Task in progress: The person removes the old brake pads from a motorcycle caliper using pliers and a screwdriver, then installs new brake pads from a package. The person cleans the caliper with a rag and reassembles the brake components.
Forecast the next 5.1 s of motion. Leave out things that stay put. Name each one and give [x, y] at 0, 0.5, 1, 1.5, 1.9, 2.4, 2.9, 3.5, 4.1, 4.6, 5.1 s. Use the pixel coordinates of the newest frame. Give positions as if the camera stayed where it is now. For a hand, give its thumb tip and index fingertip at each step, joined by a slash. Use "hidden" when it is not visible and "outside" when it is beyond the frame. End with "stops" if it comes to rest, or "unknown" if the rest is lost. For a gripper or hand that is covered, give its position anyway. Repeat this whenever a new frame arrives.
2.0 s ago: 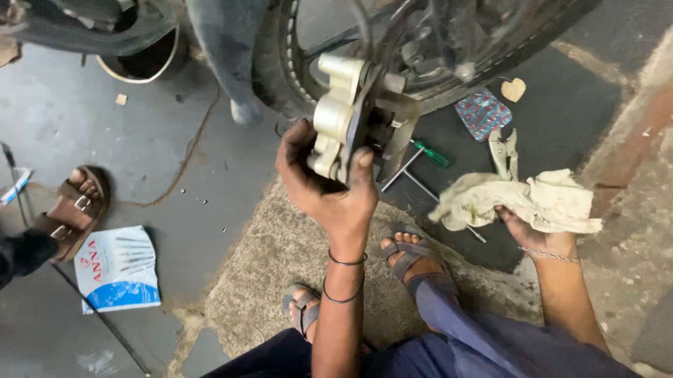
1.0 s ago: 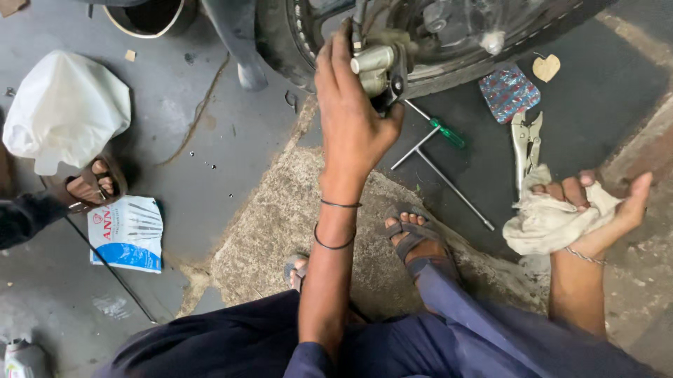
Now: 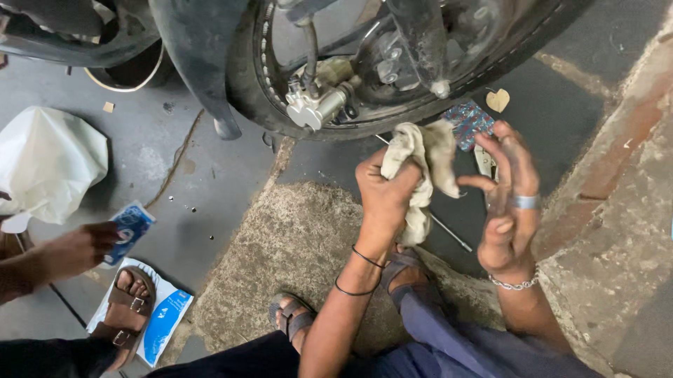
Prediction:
off-white rag: [421, 168] [443, 173] [474, 207] [420, 216] stops
blue brake pad packet: [127, 231] [127, 231] [127, 231] [142, 219] [127, 193] [216, 245] [355, 254] [457, 306] [447, 312] [437, 327] [448, 320]
left hand: [417, 162]/[421, 157] [474, 212]/[467, 147] [215, 185]/[210, 182] [163, 216]/[121, 232] [137, 199]/[142, 194] [279, 165]/[302, 193] [422, 203]/[459, 224] outside/[433, 359] [381, 376]/[413, 371] outside [401, 326]/[427, 326]
right hand: [500, 224]/[506, 134] [510, 155]/[471, 127] [487, 172]/[482, 167] [473, 210]/[483, 203] [432, 206]/[432, 199] [393, 213]/[385, 207] [414, 225]/[410, 214] [527, 268]/[525, 252] [518, 274]/[512, 261] [502, 290]/[494, 279] [507, 296]/[497, 289]

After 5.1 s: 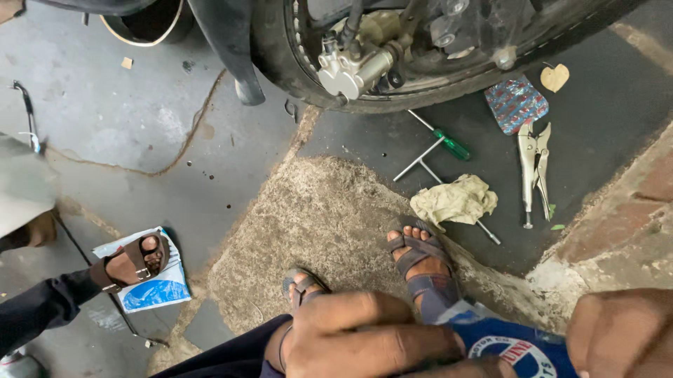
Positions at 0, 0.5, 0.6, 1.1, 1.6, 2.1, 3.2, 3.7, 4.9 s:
blue brake pad packet: [505, 347] [496, 213] [486, 208] [468, 197] [438, 211] [444, 242] [431, 219] [454, 177] [420, 189]
left hand: [448, 350]/[485, 357] [465, 215]/[454, 190] [461, 198]/[454, 177] [447, 178]/[461, 163] [446, 202]/[437, 182] [457, 228]/[451, 206] [433, 193]/[423, 178] [435, 197]/[433, 163] [412, 217]/[412, 211]
right hand: [574, 319]/[561, 308] [531, 195]/[517, 195] [516, 190]/[505, 194] [487, 186]/[481, 180] [483, 206]/[469, 204] [542, 217]/[518, 222] [499, 203]/[472, 202] [491, 184]/[502, 175] [443, 206]/[439, 184]

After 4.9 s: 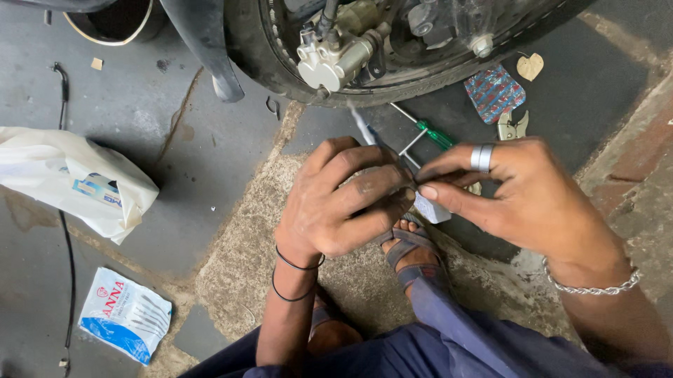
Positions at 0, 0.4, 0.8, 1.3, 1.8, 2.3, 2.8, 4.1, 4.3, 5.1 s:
blue brake pad packet: [405, 178] [403, 182] [403, 180] [417, 134] [404, 171] [403, 169] [404, 180] [400, 184] [409, 147] [417, 174]
left hand: [398, 207]/[398, 200] [396, 214]/[391, 203] [398, 205]/[387, 199] [433, 181]/[407, 155] [394, 161]/[396, 167] [394, 166]/[393, 176] [395, 190]/[388, 176] [391, 161]/[368, 160] [401, 158]/[379, 156] [378, 133]/[409, 142]
right hand: [428, 194]/[423, 173] [426, 193]/[424, 177] [424, 193]/[426, 181] [440, 161]/[436, 149] [420, 178]/[413, 162] [437, 182]/[413, 173] [444, 208]/[424, 189] [425, 223]/[422, 207] [418, 219]/[439, 203] [448, 212]/[450, 197]

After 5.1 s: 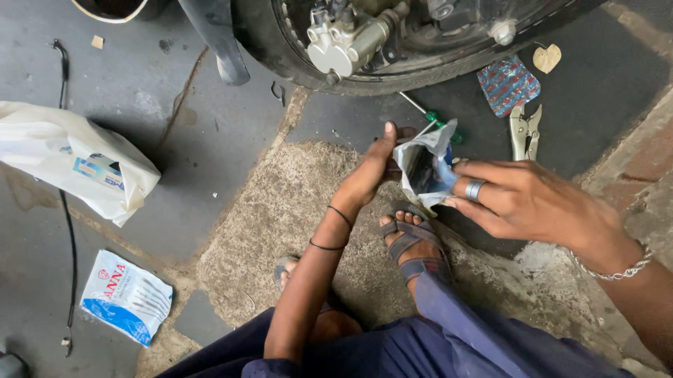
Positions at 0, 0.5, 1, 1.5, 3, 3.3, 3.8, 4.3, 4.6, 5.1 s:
silver brake caliper: [351, 37] [351, 37] [351, 37] [351, 37] [351, 37] [351, 37] [351, 37] [351, 37] [351, 37] [373, 75]
blue brake pad packet: [426, 166] [451, 156] [472, 164] [422, 139] [436, 195] stops
brake pad with hooked end: hidden hidden hidden hidden [457, 152] [456, 154] [416, 158] [458, 149] [461, 149] [463, 171]
shorter dark brake pad: hidden hidden hidden [455, 182] [488, 177] [479, 182] [462, 204] [490, 188] [492, 188] [500, 201]
left hand: [387, 122]/[418, 133] [431, 135]/[411, 144] [463, 149]/[443, 154] [412, 114]/[402, 140] [447, 140]/[445, 137] [441, 134]/[447, 128] [412, 150]/[421, 133] [359, 114]/[360, 108] [387, 90]/outside [350, 61]/[366, 38]
right hand: [457, 206]/[460, 191] [477, 159]/[451, 145] [474, 170]/[447, 155] [478, 167]/[446, 161] [518, 156]/[491, 154] [483, 172]/[468, 159] [460, 182]/[443, 181] [466, 181]/[457, 175] [469, 180]/[459, 171] [482, 192]/[472, 172]

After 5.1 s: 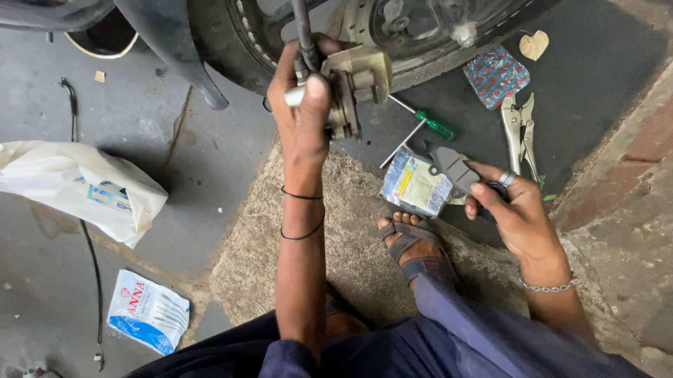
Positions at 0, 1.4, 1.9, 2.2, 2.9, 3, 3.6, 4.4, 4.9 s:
silver brake caliper: [342, 89] [415, 67] [421, 69] [422, 67] [417, 72] [414, 74] [406, 86] [390, 87] [413, 68]
brake pad with hooked end: [454, 169] hidden hidden hidden [464, 173] [461, 174] [433, 178] [410, 201] [410, 201]
shorter dark brake pad: [494, 196] [547, 180] [520, 173] [547, 174] [544, 185] [522, 186] [464, 196] [480, 172] [487, 182]
left hand: [313, 81]/[333, 53] [304, 76]/[357, 34] [302, 73]/[352, 35] [305, 71]/[354, 33] [299, 68]/[347, 35] [296, 68]/[345, 37] [295, 80]/[314, 35] [286, 78]/[330, 50] [297, 67]/[340, 32]
right hand: [474, 188]/[464, 169] [523, 181]/[511, 131] [474, 160]/[501, 126] [503, 160]/[526, 148] [541, 156]/[541, 143] [515, 156]/[514, 145] [455, 168]/[453, 174] [500, 170]/[474, 146] [482, 206]/[513, 127]

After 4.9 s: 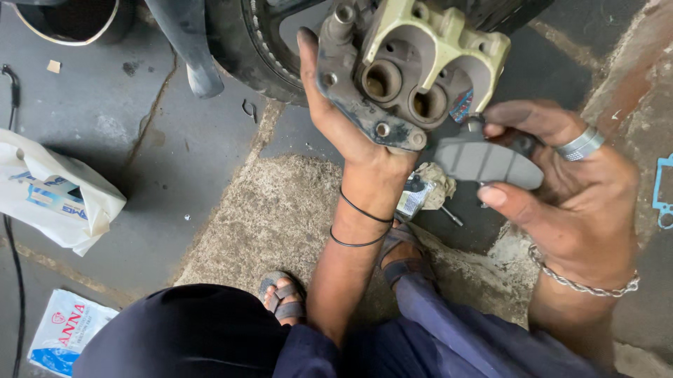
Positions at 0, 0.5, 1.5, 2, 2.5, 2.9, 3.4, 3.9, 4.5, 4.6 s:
silver brake caliper: [410, 68] [419, 59] [419, 62] [407, 67] [411, 66] [414, 64] [409, 66] [418, 67] [424, 68] [424, 69]
shorter dark brake pad: [488, 162] [450, 106] [433, 110] [402, 110] [407, 95] [409, 94] [405, 95] [415, 98] stops
left hand: [306, 54]/[354, 23] [315, 59]/[356, 29] [315, 53]/[362, 19] [306, 50]/[362, 16] [308, 49]/[362, 16] [311, 48]/[364, 19] [309, 48]/[370, 12] [316, 48]/[386, 14] [323, 55]/[398, 15] [322, 49]/[402, 6]
right hand: [485, 182]/[509, 114] [491, 151]/[505, 103] [474, 149]/[494, 134] [437, 146]/[513, 110] [440, 138]/[485, 117] [447, 137]/[475, 117] [427, 153]/[498, 83] [438, 149]/[484, 48] [455, 144]/[490, 52] [454, 146]/[492, 54]

